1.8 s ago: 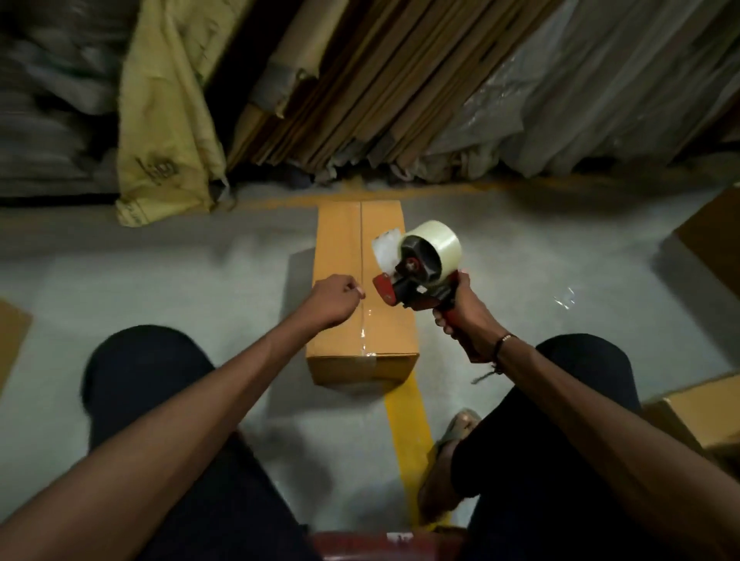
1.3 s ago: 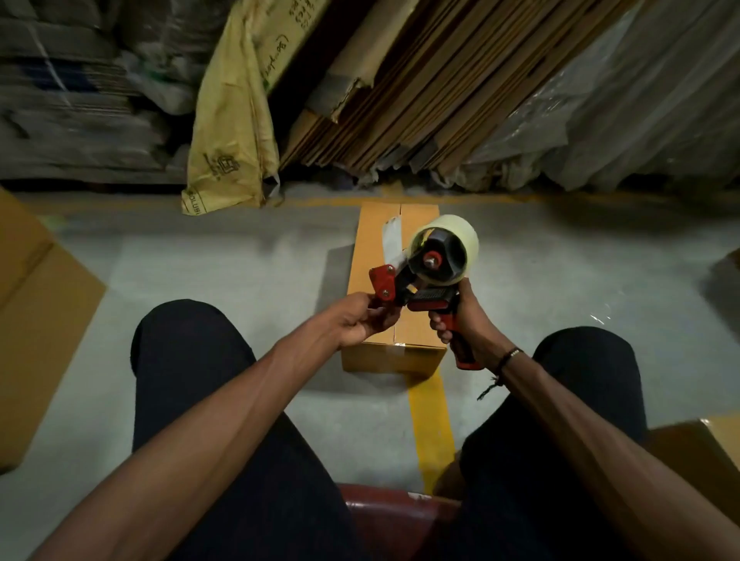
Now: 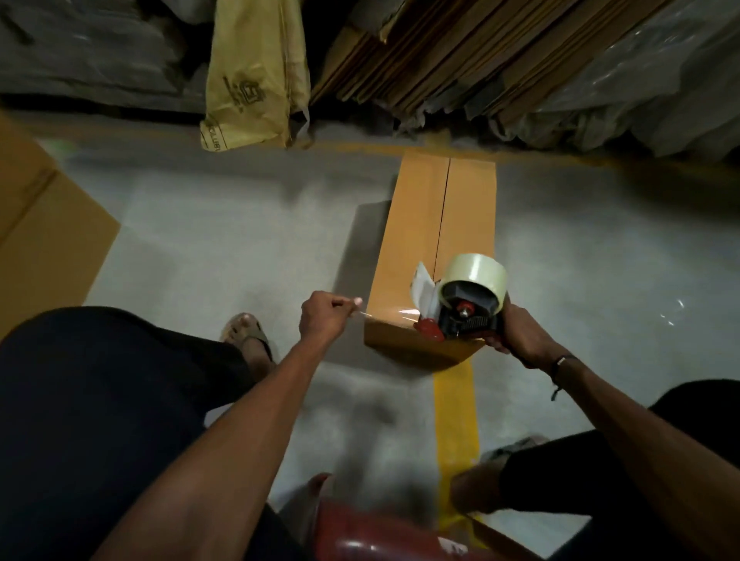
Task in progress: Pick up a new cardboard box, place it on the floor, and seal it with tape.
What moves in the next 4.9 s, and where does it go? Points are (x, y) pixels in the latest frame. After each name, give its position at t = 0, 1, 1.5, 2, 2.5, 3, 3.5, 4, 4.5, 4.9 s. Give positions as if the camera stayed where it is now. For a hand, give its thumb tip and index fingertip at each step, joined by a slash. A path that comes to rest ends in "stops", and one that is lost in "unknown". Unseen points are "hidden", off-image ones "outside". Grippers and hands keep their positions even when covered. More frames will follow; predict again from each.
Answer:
red and black tape dispenser: (465, 308) (443, 318) (438, 311) (520, 323) (527, 328) (531, 330) (541, 330) (536, 326) stops
left hand: (359, 299)/(352, 311) (364, 311)/(355, 317) (384, 310)/(369, 312) (383, 311)/(368, 314) (435, 321)/(450, 317) (479, 305)/(477, 319) (529, 303)/(489, 315) (514, 314)/(489, 322) (549, 308)/(483, 307) (536, 319)/(487, 318)
right hand: (497, 300)/(490, 336) (474, 323)/(469, 317) (469, 301)/(478, 324) (547, 306)/(546, 341) (546, 315)/(550, 352) (553, 322)/(548, 343) (555, 318)/(548, 359) (551, 315)/(547, 355) (546, 313)/(545, 353) (548, 321)/(555, 355)

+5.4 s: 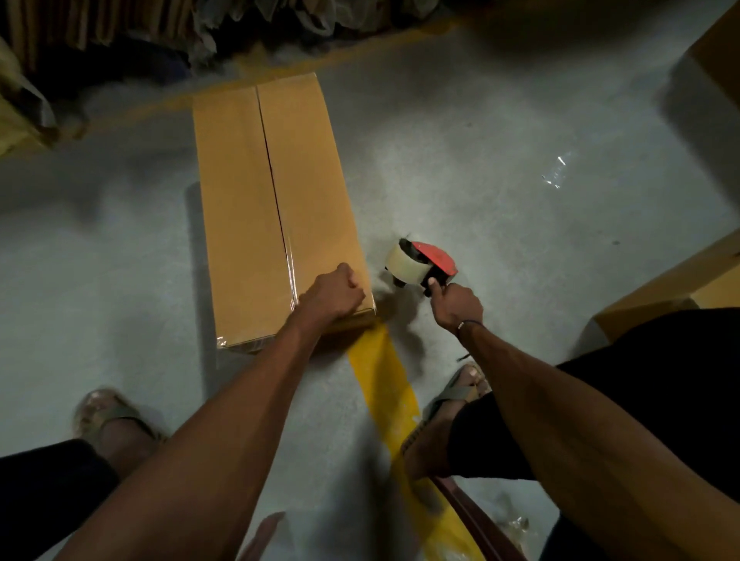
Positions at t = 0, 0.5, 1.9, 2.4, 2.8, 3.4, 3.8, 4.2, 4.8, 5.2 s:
red and black tape dispenser: (421, 266) (405, 290) (405, 300) stops
left hand: (367, 291)/(355, 283) (363, 299)/(353, 287) (293, 338)/(294, 314) (224, 353)/(220, 325) (196, 352)/(208, 344) (190, 336)/(216, 355) (224, 333)/(219, 347) (215, 308)/(225, 331) (210, 291)/(234, 321) (226, 276)/(197, 295)
right hand: (433, 279)/(444, 301) (405, 324)/(415, 327) (325, 324)/(321, 309) (356, 307)/(344, 304) (354, 316)/(336, 292) (357, 313)/(335, 287) (352, 311)/(332, 287) (349, 316)/(337, 295) (364, 252)/(367, 264) (310, 261)/(363, 238)

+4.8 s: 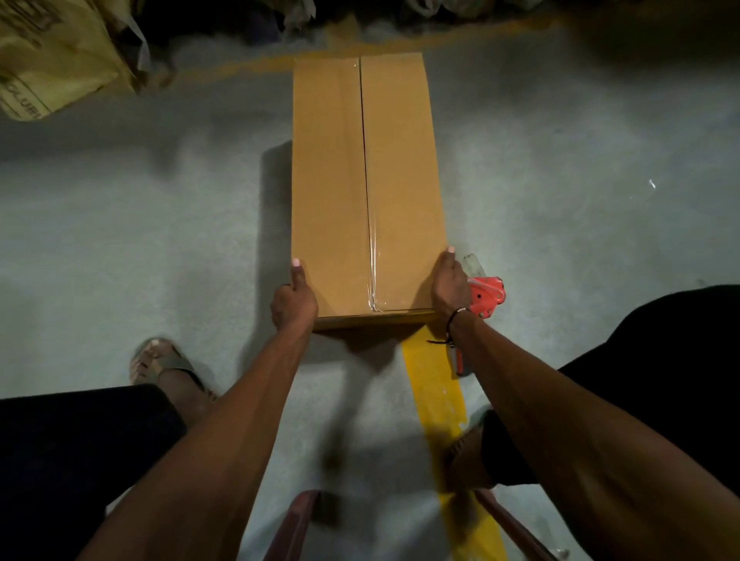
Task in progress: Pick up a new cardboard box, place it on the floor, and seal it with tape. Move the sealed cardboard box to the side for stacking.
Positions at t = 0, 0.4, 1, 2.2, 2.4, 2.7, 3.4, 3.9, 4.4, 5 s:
taped brown cardboard box: (367, 189) (367, 189) (367, 189) (367, 189) (367, 189) (368, 193) (394, 58) hidden hidden hidden
left hand: (293, 260)/(305, 295) (314, 249)/(276, 263) (374, 264)/(287, 218) (396, 344)/(380, 290) (392, 338)/(379, 295) (327, 243)/(289, 227) (317, 168)/(290, 150) unknown
right hand: (455, 248)/(447, 261) (400, 248)/(454, 233) (372, 256)/(452, 228) (386, 262)/(445, 217) (386, 263)/(447, 225) (405, 222)/(433, 224) (467, 142)/(486, 118) unknown

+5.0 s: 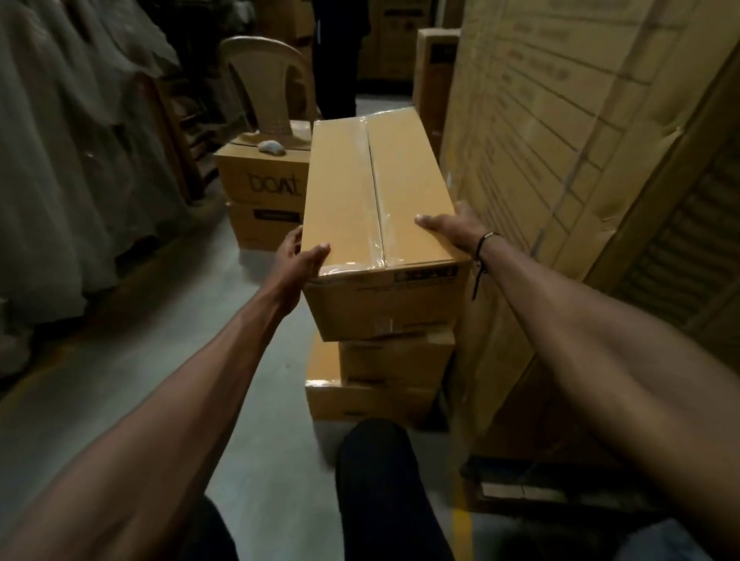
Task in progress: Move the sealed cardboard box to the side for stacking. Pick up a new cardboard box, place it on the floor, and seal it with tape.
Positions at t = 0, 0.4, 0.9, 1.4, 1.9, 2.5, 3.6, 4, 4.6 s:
taped brown cardboard box: (379, 223) (396, 240) (399, 238) (400, 272) hidden hidden hidden hidden hidden
left hand: (329, 250)/(309, 230) (353, 252)/(339, 237) (348, 242)/(323, 231) (91, 349)/(73, 338) unknown
right hand: (416, 219)/(431, 216) (431, 232)/(455, 232) (432, 224)/(438, 213) (210, 286)/(211, 279) outside unknown

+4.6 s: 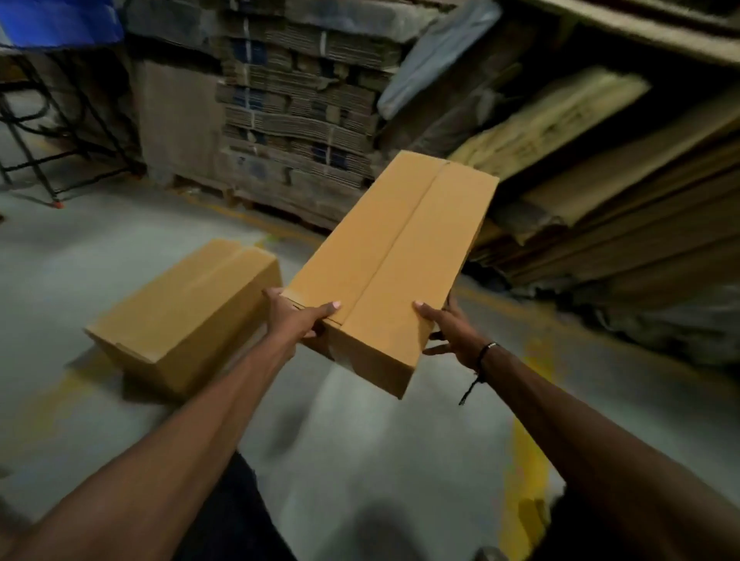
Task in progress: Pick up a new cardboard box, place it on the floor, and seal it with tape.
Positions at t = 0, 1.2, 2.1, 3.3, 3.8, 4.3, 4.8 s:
red and black tape dispenser: (580, 550) (580, 550) (580, 550) (577, 550) (591, 546) (688, 488) (545, 383)
brown Crompton cardboard box: (391, 264) (512, 403) (498, 397) (504, 427) stops
left hand: (339, 304)/(292, 292) (434, 392)/(427, 378) (457, 413)/(429, 383) (562, 455)/(552, 412) (539, 478)/(549, 423) (537, 484)/(540, 439) (508, 380)/(511, 402)
right hand: (413, 306)/(432, 294) (491, 444)/(514, 451) (552, 402)/(601, 396) (611, 553)/outside (617, 548)/outside outside/(699, 533) (590, 387)/(541, 415)

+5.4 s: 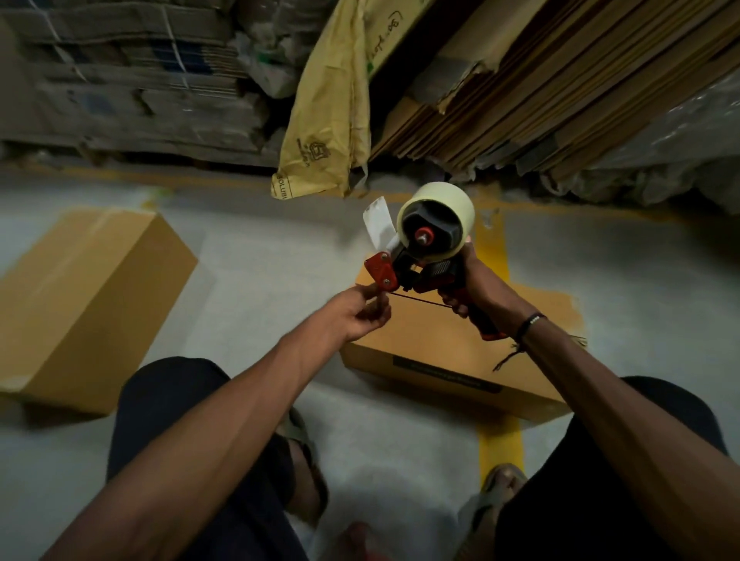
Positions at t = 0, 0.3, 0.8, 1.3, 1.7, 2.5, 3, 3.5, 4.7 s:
red and black tape dispenser: (428, 249) (414, 257) (416, 265) (408, 287) (409, 287) (405, 289) (502, 306) (503, 302) (617, 332)
left hand: (378, 294)/(383, 295) (363, 289)/(366, 283) (335, 272)/(326, 266) (345, 280)/(336, 276) (351, 288)/(340, 288) (357, 292)/(356, 297) (372, 294)/(358, 278) (493, 345)/(471, 325) (588, 376)/(559, 327)
right hand: (469, 233)/(425, 281) (450, 241)/(427, 295) (439, 254)/(437, 285) (437, 283)/(447, 294) (431, 283)/(441, 286) (432, 276)/(447, 289) (531, 300)/(539, 314) (528, 292)/(535, 321) (643, 319)/(654, 355)

